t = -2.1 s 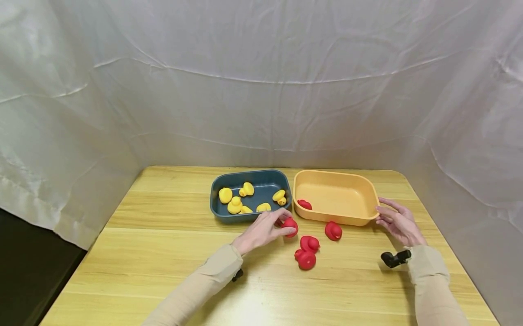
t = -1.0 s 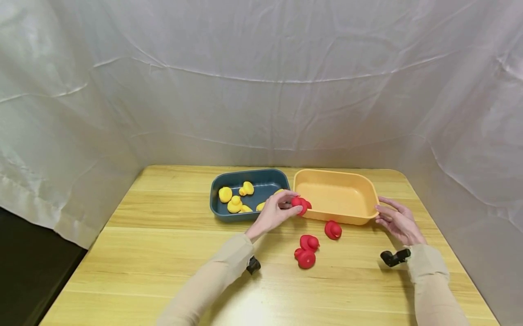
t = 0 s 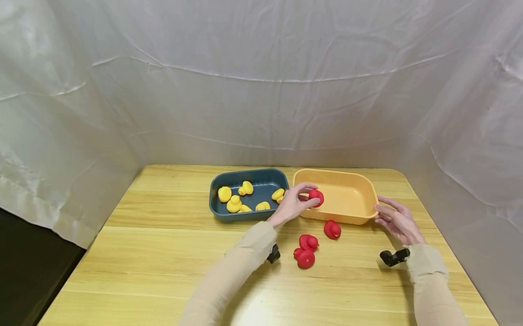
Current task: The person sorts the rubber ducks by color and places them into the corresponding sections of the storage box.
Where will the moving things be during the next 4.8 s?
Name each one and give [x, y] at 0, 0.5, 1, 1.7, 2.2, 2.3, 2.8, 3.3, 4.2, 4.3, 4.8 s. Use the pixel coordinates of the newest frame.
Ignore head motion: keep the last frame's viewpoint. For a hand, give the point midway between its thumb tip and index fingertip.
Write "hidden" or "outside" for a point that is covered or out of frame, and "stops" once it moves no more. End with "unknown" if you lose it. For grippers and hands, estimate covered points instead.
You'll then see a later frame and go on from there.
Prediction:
red rubber duck: [316, 197] [356, 207] stops
red rubber duck: [305, 259] [305, 259] [305, 259] [306, 258] [305, 258] [305, 258] [307, 249] [309, 240] [308, 218] [308, 215] [309, 206]
left hand: [320, 195] [318, 201] [308, 247] [307, 253] [306, 251] [306, 251] [306, 241] [306, 231] [307, 213] [308, 211] [311, 205]

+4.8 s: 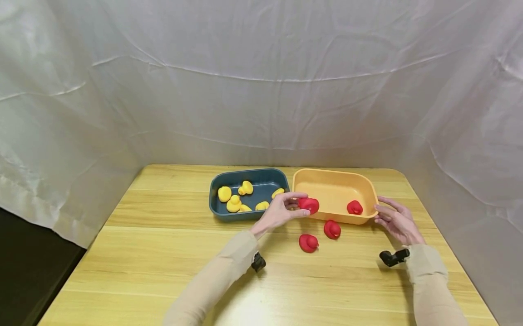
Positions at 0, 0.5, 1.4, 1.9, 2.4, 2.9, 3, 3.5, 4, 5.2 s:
red rubber duck: [309, 206] [311, 198] [313, 193] [347, 209] stops
left hand: [310, 205] [312, 197] [315, 188] [312, 194] [313, 219] [313, 224] [313, 226] [313, 238] [311, 243] [315, 243]

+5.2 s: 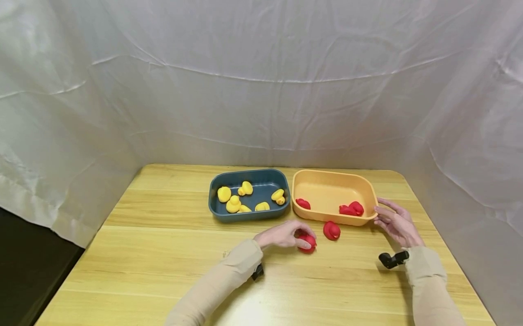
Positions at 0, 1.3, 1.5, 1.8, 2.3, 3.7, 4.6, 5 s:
red rubber duck: [307, 244] [309, 217] [309, 212] [309, 204] [311, 195] [312, 185] [332, 208] [332, 208]
left hand: [315, 243] [312, 214] [312, 208] [310, 201] [314, 192] [316, 181] [326, 230] [333, 235]

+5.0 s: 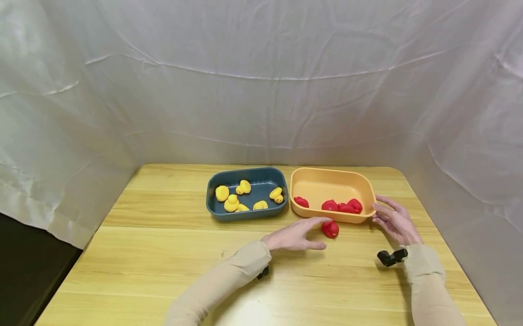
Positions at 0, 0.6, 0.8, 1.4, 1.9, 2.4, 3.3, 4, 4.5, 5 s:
red rubber duck: [330, 228] [330, 230] [327, 232] [311, 239] [309, 240] [309, 241] [310, 235] [312, 218] [311, 207] [310, 197]
left hand: [331, 233] [334, 238] [331, 237] [319, 237] [315, 241] [313, 244] [315, 237] [314, 220] [313, 208] [312, 198]

